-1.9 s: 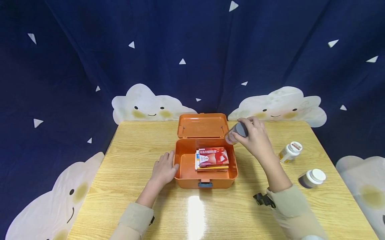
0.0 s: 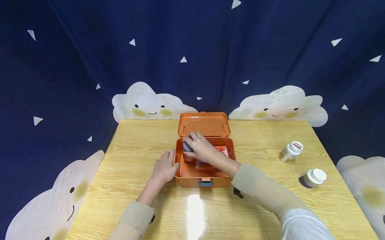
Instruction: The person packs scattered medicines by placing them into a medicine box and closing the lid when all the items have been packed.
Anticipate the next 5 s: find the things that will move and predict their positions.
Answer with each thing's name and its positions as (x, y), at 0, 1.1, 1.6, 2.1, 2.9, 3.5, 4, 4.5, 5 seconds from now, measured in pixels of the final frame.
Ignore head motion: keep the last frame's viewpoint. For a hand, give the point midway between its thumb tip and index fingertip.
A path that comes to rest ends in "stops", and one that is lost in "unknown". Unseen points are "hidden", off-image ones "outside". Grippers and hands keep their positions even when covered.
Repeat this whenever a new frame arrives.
right hand: (185, 146) (183, 150) (183, 150) (182, 150) (194, 144) (214, 133) (240, 126) (263, 127) (283, 132)

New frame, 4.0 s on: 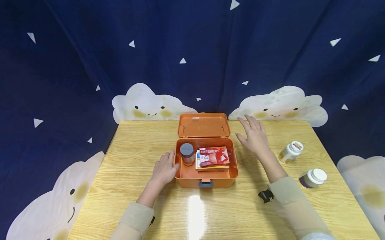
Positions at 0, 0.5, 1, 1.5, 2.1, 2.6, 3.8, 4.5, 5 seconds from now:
white pill bottle with yellow label: (291, 152) (291, 152) (289, 152) (288, 152) (288, 152) (288, 151) (284, 146) (273, 137) (262, 132)
right hand: (239, 126) (263, 127) (283, 132) (292, 139) (295, 144) (295, 144) (293, 138) (279, 129) (267, 125)

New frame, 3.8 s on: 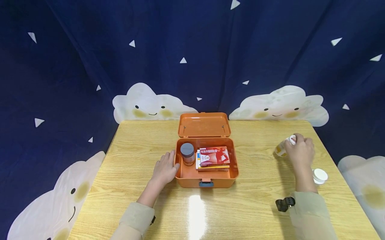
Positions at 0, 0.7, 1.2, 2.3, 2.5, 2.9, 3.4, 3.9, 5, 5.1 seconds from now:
white pill bottle with yellow label: (285, 146) (274, 137) (263, 132) (223, 139) (216, 143) (205, 151) (196, 159) (191, 164) (189, 168) (189, 168)
right hand: (293, 138) (280, 129) (267, 124) (224, 132) (217, 137) (205, 144) (194, 153) (189, 159) (186, 166) (186, 166)

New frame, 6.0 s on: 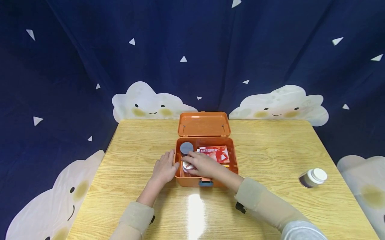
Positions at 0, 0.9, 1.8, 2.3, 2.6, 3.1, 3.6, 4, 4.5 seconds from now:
right hand: (185, 165) (201, 149) (252, 134) (280, 137) (292, 143) (307, 153) (315, 162) (317, 168) (318, 171)

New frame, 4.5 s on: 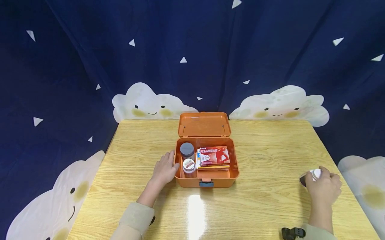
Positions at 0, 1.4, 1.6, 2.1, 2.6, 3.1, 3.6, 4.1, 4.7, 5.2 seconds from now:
dark pill bottle with white cap: (311, 177) (307, 177) (304, 174) (295, 164) (281, 151) (264, 143) (249, 138) (233, 142) (218, 154) (212, 163)
right hand: (319, 172) (316, 171) (314, 169) (302, 158) (287, 144) (268, 136) (252, 133) (234, 137) (217, 149) (210, 157)

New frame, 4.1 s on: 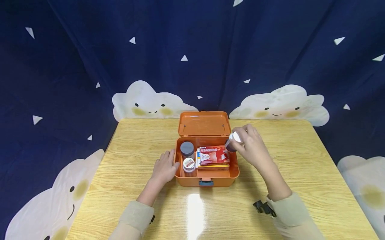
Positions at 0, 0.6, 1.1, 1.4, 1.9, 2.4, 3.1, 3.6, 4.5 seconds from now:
dark pill bottle with white cap: (233, 141) (219, 154) (213, 162) (211, 165) (209, 168) (208, 170) stops
right hand: (234, 136) (217, 148) (210, 157) (208, 160) (205, 164) (204, 169) (204, 173) (205, 174) (208, 157)

